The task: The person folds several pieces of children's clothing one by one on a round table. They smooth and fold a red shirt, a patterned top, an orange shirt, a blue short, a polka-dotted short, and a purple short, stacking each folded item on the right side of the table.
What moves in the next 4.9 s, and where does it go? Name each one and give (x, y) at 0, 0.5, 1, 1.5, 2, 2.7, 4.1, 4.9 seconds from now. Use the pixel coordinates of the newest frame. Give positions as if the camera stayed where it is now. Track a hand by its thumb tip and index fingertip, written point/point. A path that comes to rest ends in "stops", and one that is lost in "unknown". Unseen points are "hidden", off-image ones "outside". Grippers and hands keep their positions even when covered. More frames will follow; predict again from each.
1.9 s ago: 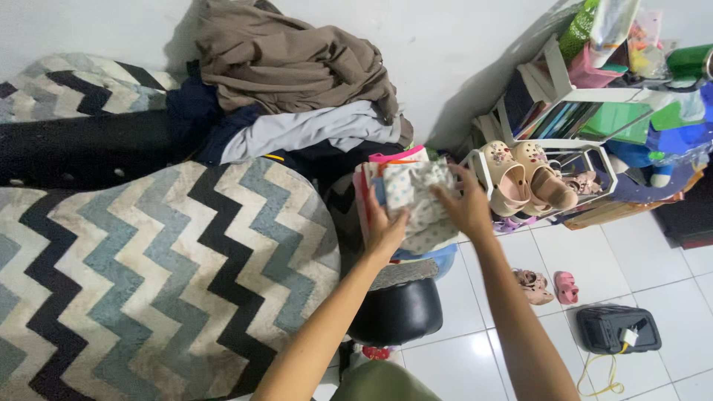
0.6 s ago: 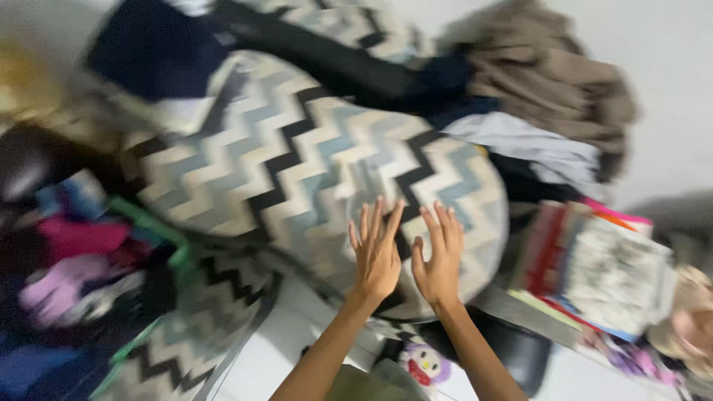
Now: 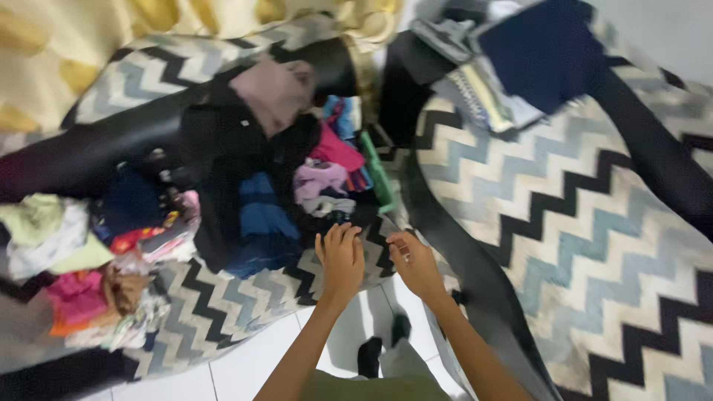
light purple shorts: (319, 179) (332, 184) (343, 174) (493, 206) outside (700, 332) (711, 357) (692, 363)
left hand: (358, 241)/(358, 231) (339, 205)/(332, 175) (337, 183)/(333, 162) (469, 179)/(474, 162) outside (615, 357)/(647, 338) outside (697, 266)/(672, 281)
right hand: (392, 245)/(392, 238) (346, 189)/(340, 175) (374, 160)/(366, 145) (596, 238)/(592, 229) outside (638, 392)/(669, 391) outside outside

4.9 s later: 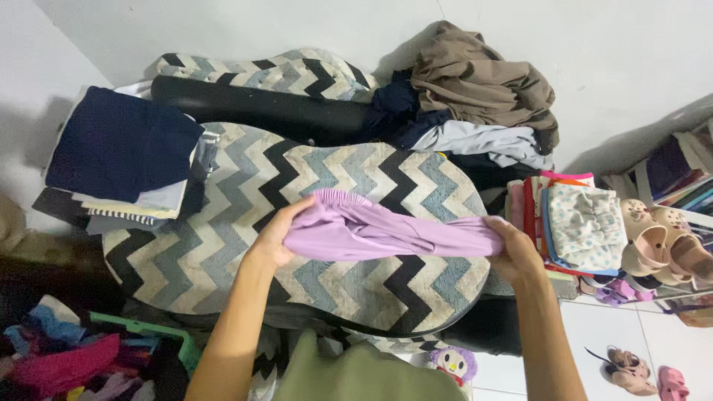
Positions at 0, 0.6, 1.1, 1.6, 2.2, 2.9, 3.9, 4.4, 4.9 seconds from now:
light purple shorts: (379, 232) (393, 253) (396, 303) (368, 214) (359, 236) (340, 246) (342, 205) (322, 215) (313, 213)
left hand: (307, 195)/(320, 208) (385, 227)/(384, 221) (382, 262)/(386, 268) (298, 147)/(306, 149) (284, 273)/(286, 263) (300, 212)/(304, 211) (270, 197)/(269, 193) (268, 226)/(262, 232) (257, 237)/(255, 243)
right hand: (492, 216)/(487, 214) (385, 257)/(375, 254) (345, 272)/(334, 271) (480, 152)/(482, 132) (442, 331)/(429, 312) (357, 286)/(359, 284) (442, 145)/(447, 139) (391, 213)/(400, 207) (350, 259)/(358, 266)

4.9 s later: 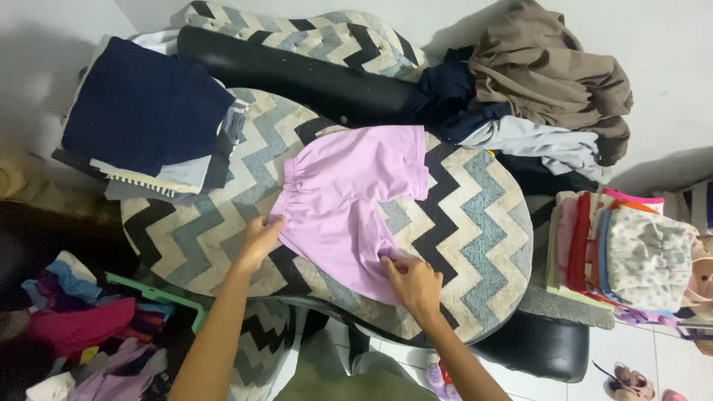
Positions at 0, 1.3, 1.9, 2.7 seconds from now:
light purple shorts: (348, 203) (345, 254) (350, 200) (371, 268)
left hand: (285, 221)/(281, 226) (274, 295)/(269, 284) (276, 208)/(263, 213) (307, 257)/(288, 226)
right hand: (386, 262)/(392, 268) (435, 345)/(433, 346) (404, 166)/(424, 157) (449, 291)/(459, 281)

